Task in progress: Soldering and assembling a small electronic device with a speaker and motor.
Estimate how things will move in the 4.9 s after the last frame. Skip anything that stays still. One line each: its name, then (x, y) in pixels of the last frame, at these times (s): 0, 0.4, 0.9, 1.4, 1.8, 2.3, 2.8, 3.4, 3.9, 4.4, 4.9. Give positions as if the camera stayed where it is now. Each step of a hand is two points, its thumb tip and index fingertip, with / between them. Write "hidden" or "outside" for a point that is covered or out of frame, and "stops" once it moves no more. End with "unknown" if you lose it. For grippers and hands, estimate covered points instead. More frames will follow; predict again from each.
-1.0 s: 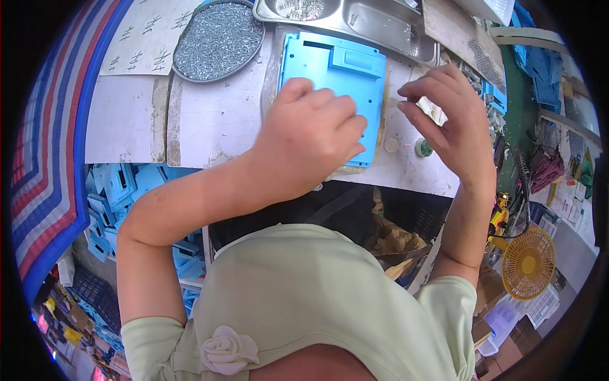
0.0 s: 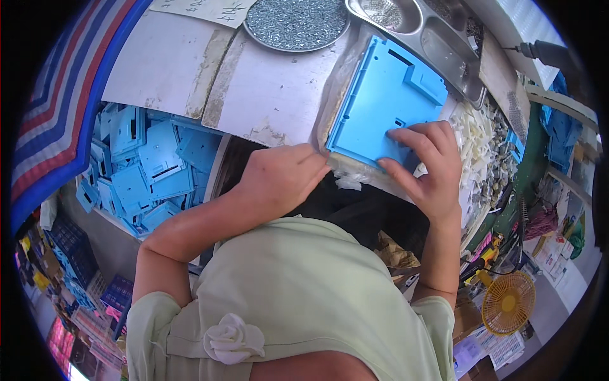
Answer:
dark gray electric screwdriver: (550, 54) (550, 54) (550, 54) (550, 54) (550, 54) (567, 148) (565, 195) (567, 174) (552, 204) (498, 257) (510, 230)
left hand: (322, 173)/(320, 166) (323, 176)/(321, 171) (323, 176)/(321, 173) (289, 29)/(287, 20) (295, 22)/(287, 22) (362, 132)/(376, 126) (360, 136)/(367, 127) (368, 130)/(373, 120) outside (384, 141)/(376, 135) (381, 141)/(377, 138)
right hand: (390, 160)/(400, 138) (354, 156)/(344, 130) (352, 153)/(343, 133) (351, 150)/(334, 98) (535, 108)/(560, 94) (568, 140)/(555, 71) (541, 208)/(544, 121) (551, 212)/(537, 118) (529, 200)/(528, 145) (446, 216)/(462, 207) (439, 179)/(458, 174)

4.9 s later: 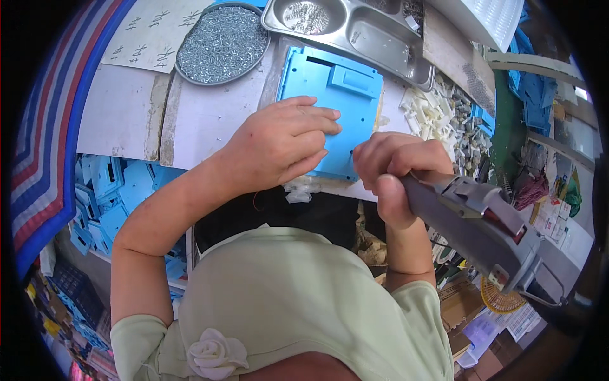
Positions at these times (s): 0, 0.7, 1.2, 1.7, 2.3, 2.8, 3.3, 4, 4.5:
dark gray electric screwdriver: (462, 219) (496, 71) (529, 106) (458, 101) outside outside (420, 5) (391, 102) (346, 127)
small silver screw: hidden hidden (326, 147) (301, 125) hidden hidden hidden hidden hidden
small silver screw: hidden hidden hidden hidden hidden hidden (270, 92) (275, 133) hidden
left hand: (319, 149)/(312, 148) (315, 158)/(309, 154) (316, 150)/(322, 141) (294, 134)/(297, 119) (232, 49)/(229, 46) (232, 57)/(229, 54) (263, 98)/(258, 89) (264, 132)/(257, 124) (262, 145)/(255, 141)
right hand: (367, 179)/(391, 169) (443, 52)/(443, 53) (518, 112)/(500, 53) (429, 134)/(401, 64) outside outside (356, 3)/outside (317, 119)/(312, 66) (257, 160)/(278, 114)

